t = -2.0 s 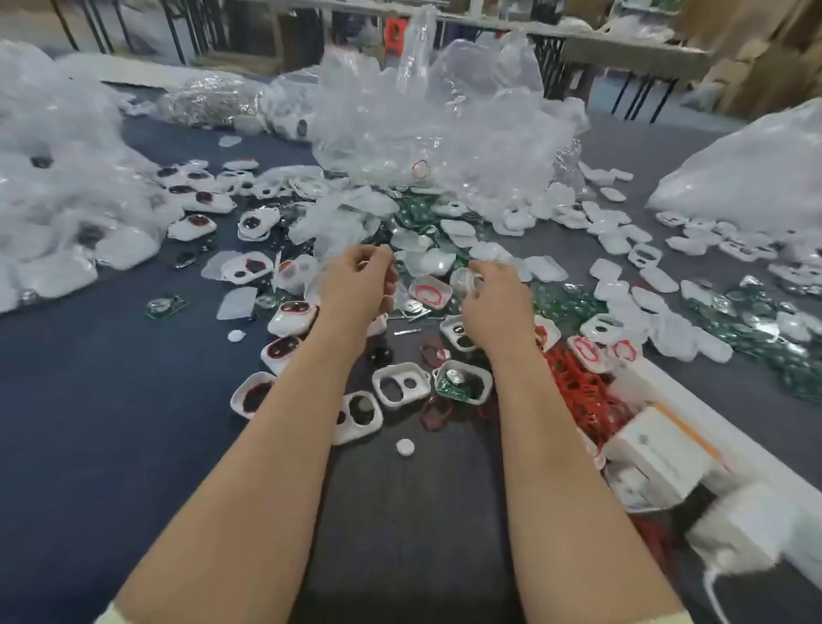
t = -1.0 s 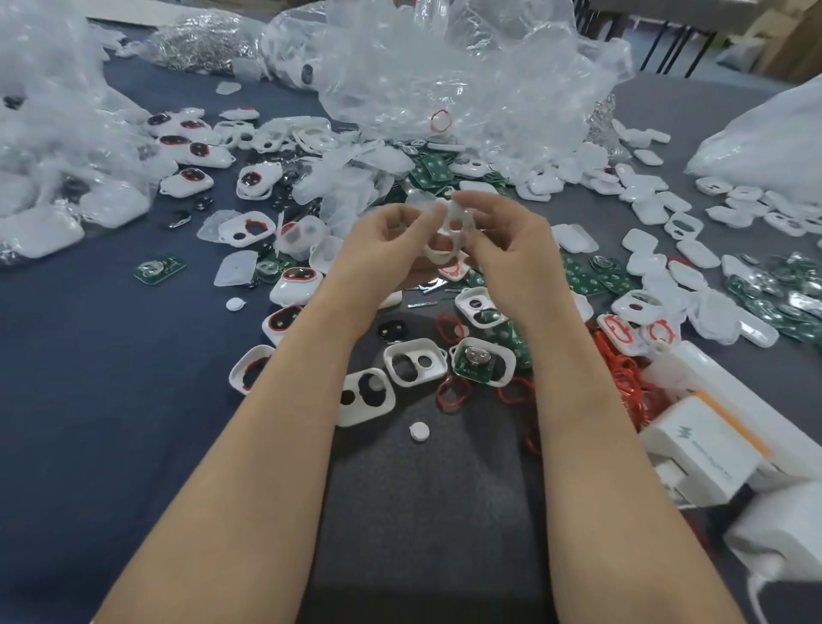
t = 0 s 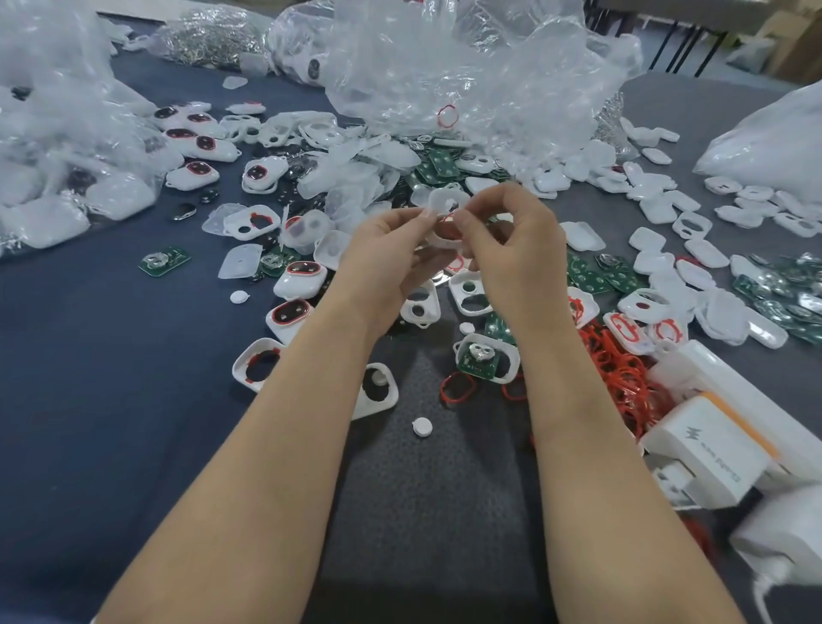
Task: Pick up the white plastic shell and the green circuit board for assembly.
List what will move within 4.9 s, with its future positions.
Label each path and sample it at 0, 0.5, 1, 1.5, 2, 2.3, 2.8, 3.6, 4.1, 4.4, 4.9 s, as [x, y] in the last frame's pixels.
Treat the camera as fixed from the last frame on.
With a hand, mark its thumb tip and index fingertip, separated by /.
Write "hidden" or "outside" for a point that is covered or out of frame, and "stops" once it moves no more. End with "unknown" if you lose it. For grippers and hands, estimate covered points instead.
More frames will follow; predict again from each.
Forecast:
white plastic shell with red ring (main housing): [446, 219] [446, 229] [453, 238] [447, 245] [441, 243] [446, 229] [374, 189] [314, 189] [306, 192] [267, 183] [378, 201]
black oval insert: [394, 325] [394, 325] [394, 325] [394, 325] [394, 325] [394, 325] [394, 325] [394, 325] [394, 325] [394, 325] [398, 300]
empty white shell with two holes: [420, 305] [420, 305] [420, 305] [420, 305] [420, 305] [420, 305] [420, 305] [376, 284] [378, 290] [413, 240] hidden
left hand: [434, 215]/[440, 218] [435, 226]/[445, 229] [438, 234]/[452, 240] [432, 235]/[447, 241] [442, 238]/[439, 238] [437, 226]/[438, 226] [369, 183]/[367, 187] [317, 178]/[311, 179] [305, 184]/[308, 195] [285, 195]/[274, 186] [364, 194]/[379, 200]
right hand: [458, 213]/[462, 212] [449, 220]/[451, 220] [455, 221]/[459, 223] [452, 234]/[455, 236] [444, 238]/[450, 236] [451, 214]/[453, 249] [465, 230]/[465, 233] [395, 269]/[397, 245] [416, 243]/[411, 229] [397, 248]/[403, 219] [400, 275]/[401, 276]

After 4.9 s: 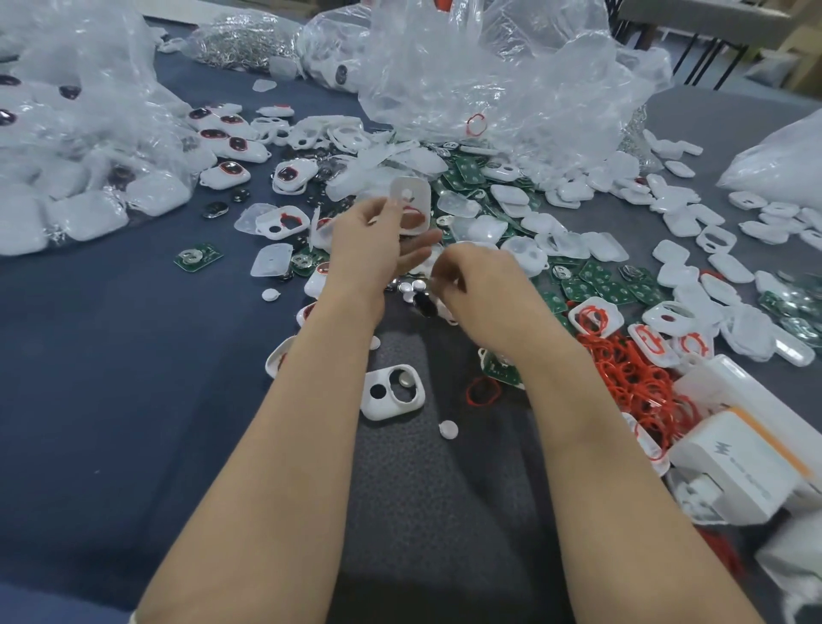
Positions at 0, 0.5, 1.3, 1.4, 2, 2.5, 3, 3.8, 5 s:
white plastic shell with red ring (main housing): [410, 206] [396, 199] [475, 216] [471, 215] [476, 207] [459, 237] [478, 229] [470, 233] [471, 221]
black oval insert: [425, 304] [431, 300] [464, 229] [464, 230] [477, 216] [470, 228] [474, 232] [467, 235] [475, 209]
left hand: [397, 198]/[411, 205] [384, 194]/[396, 200] [462, 238]/[478, 218] [453, 233]/[474, 215] [462, 219]/[465, 214] [446, 216]/[445, 218] [462, 212]/[484, 216] [467, 240]/[479, 231] [434, 203]/[449, 203]
right hand: [428, 279]/[429, 280] [425, 291]/[430, 285] [473, 227]/[487, 215] [474, 227]/[465, 224] [481, 221]/[489, 217] [481, 224]/[470, 207] [484, 223]/[490, 216] [477, 229]/[483, 229] [484, 216]/[478, 211]

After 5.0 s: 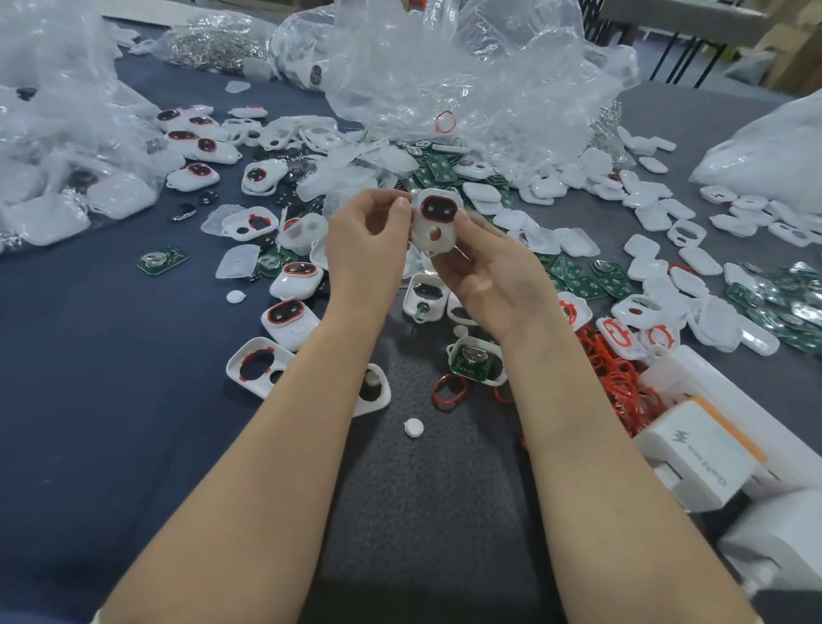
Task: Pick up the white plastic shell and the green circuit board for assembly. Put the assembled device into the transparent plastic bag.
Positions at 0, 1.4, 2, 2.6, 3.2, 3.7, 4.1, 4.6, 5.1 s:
white plastic shell with red ring (main housing): [435, 220] [352, 192] [359, 200] [407, 213] [409, 214] [425, 211] [430, 214] [432, 216] [375, 202]
black oval insert: [438, 208] [345, 184] [353, 192] [405, 204] [405, 206] [424, 203] [429, 206] [432, 210] [371, 193]
left hand: [398, 202]/[412, 202] [342, 195]/[337, 187] [355, 205]/[348, 195] [403, 223]/[398, 200] [404, 226]/[399, 203] [426, 232]/[420, 201] [426, 232]/[426, 203] [424, 227]/[429, 206] [374, 212]/[363, 192]
right hand: [448, 215]/[442, 210] [361, 284]/[370, 280] [402, 234]/[395, 243] [429, 230]/[429, 222] [437, 227]/[432, 212] [430, 228]/[430, 228] [432, 223]/[442, 215] [434, 228]/[448, 219] [470, 217]/[467, 210]

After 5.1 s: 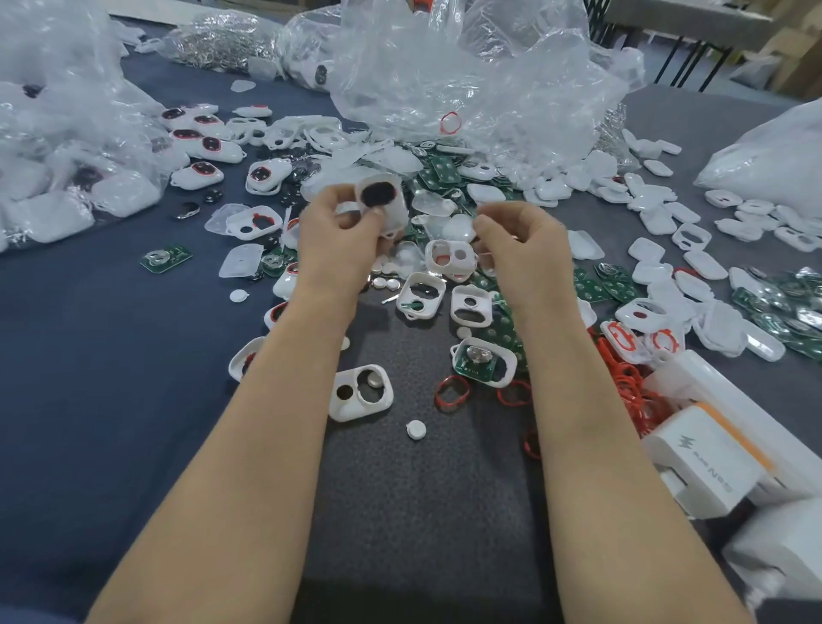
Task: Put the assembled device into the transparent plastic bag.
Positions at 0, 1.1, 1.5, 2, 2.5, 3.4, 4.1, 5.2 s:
white plastic shell with red ring (main housing): [381, 203] [381, 209] [425, 223] [432, 219] [431, 219] [386, 213] [379, 204] [415, 232]
black oval insert: [378, 194] [375, 202] [396, 206] [423, 212] [427, 213] [381, 205] [374, 196] [412, 224]
translucent silicone liner: hidden [468, 209] [433, 221] [436, 218] [431, 218] [386, 212] [379, 202] [415, 232]
white shell with red ring: [451, 257] [451, 257] hidden hidden hidden [470, 255] [447, 262] [462, 266]
left hand: [380, 213]/[370, 193] [380, 214]/[368, 200] [419, 221]/[413, 211] [421, 224]/[419, 210] [429, 223]/[418, 212] [385, 212]/[372, 196] [379, 207]/[373, 190] [406, 219]/[414, 219]
right hand: [477, 220]/[474, 212] [465, 207]/[463, 210] [446, 218]/[446, 217] [460, 222]/[460, 205] [443, 221]/[449, 218] [499, 257]/[487, 251] [456, 257]/[444, 257] [478, 223]/[483, 200]

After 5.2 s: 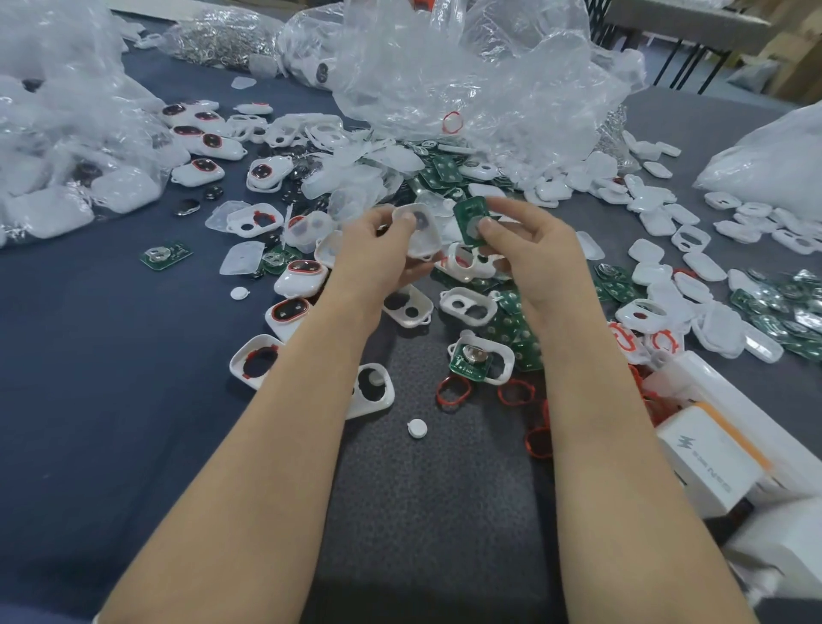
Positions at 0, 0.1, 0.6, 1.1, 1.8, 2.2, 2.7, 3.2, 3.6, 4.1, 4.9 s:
white plastic shell with red ring (main housing): [417, 230] [423, 233] [422, 232] [426, 235] [429, 228] [426, 229] [422, 230] [423, 241] [436, 248] [419, 234] [425, 242]
black oval insert: [414, 223] [419, 225] [421, 225] [423, 225] [424, 218] [423, 221] [420, 220] [422, 232] [438, 241] [418, 224] hidden
translucent silicone liner: [417, 230] [423, 233] [422, 231] [426, 234] [429, 227] [426, 228] [422, 229] [423, 240] [436, 247] [419, 233] [425, 242]
green circuit board with coin cell: [471, 220] [468, 221] [466, 224] [465, 241] [462, 226] [456, 231] [455, 227] [452, 240] [460, 255] [446, 233] [486, 222]
left hand: [408, 217]/[416, 217] [406, 216]/[420, 219] [437, 217]/[424, 216] [438, 232]/[435, 224] [440, 224]/[436, 220] [434, 230]/[428, 228] [435, 231]/[432, 222] [432, 239]/[427, 236] [435, 250]/[428, 251] [426, 231]/[420, 231] [430, 232]/[436, 229]
right hand: [480, 222]/[485, 199] [474, 224]/[479, 211] [473, 226]/[473, 210] [472, 226]/[487, 213] [464, 223]/[466, 223] [468, 234]/[458, 228] [461, 225]/[462, 224] [461, 251]/[457, 238] [460, 255]/[464, 247] [507, 235]/[492, 223] [486, 229]/[487, 203]

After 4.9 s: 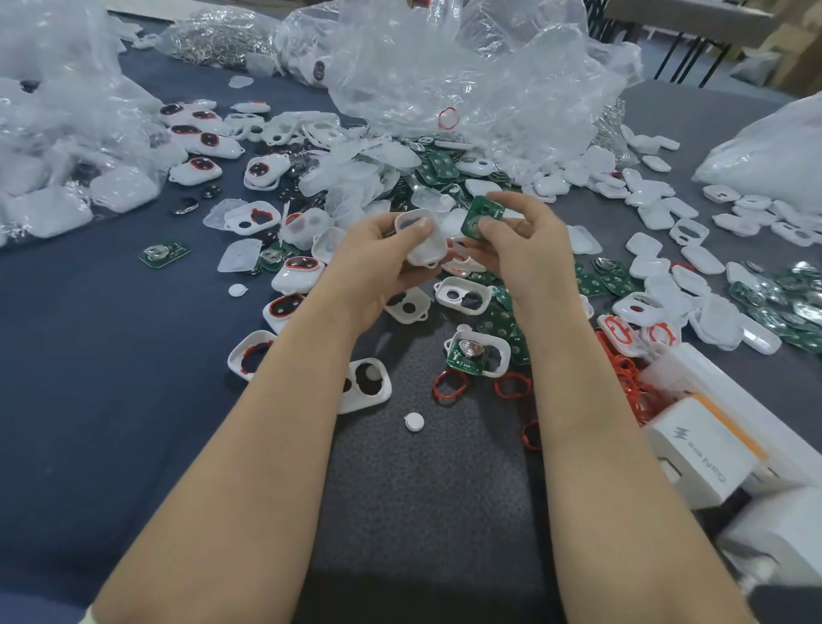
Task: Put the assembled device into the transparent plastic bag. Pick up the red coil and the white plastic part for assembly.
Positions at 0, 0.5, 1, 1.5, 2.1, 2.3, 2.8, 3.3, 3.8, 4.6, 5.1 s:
white plastic shell with red ring (main housing): [421, 238] [422, 246] [427, 248] [432, 251] [440, 245] stops
green circuit board with coin cell: [482, 217] [470, 215] [439, 232] [433, 247] [443, 237] stops
left hand: [426, 227]/[433, 225] [421, 236]/[432, 229] [400, 200]/[434, 230] [404, 200]/[435, 232] [430, 225]/[440, 224] [430, 232]/[445, 226] [427, 230]/[444, 225] [443, 238]/[450, 229] [440, 248]/[443, 225] [440, 240]/[447, 218] [441, 239]/[444, 221]
right hand: [482, 224]/[483, 198] [481, 215]/[479, 197] [452, 221]/[436, 207] [446, 234]/[426, 225] [458, 224]/[448, 214] [457, 224]/[448, 213] [452, 225]/[447, 212] [451, 222]/[452, 226] [447, 235]/[447, 225] stops

